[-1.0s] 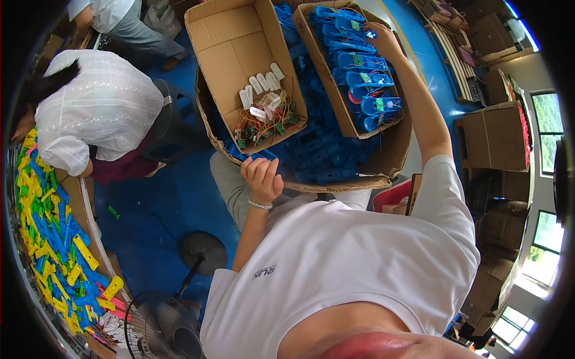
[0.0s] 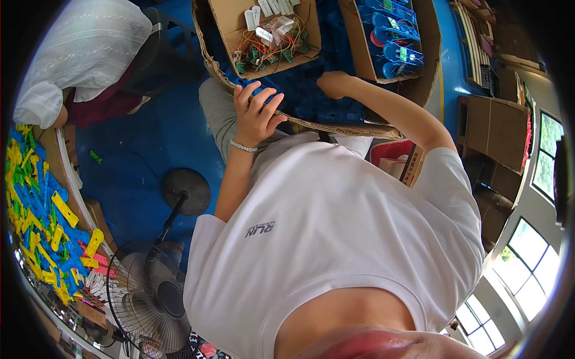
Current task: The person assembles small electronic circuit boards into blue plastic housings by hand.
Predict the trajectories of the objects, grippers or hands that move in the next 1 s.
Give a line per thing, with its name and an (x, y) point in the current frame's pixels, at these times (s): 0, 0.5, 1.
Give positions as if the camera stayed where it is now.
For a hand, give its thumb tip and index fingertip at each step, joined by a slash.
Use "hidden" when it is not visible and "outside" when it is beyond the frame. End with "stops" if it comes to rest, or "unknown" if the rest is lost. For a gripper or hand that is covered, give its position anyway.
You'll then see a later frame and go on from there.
empty blue plastic housing: hidden (316, 93) (249, 135)
left hand: (287, 115)/(282, 95) (283, 106)/(274, 86) (223, 112)/(241, 92)
right hand: (330, 94)/(329, 90) (327, 84)/(313, 79) (269, 90)/(253, 70)

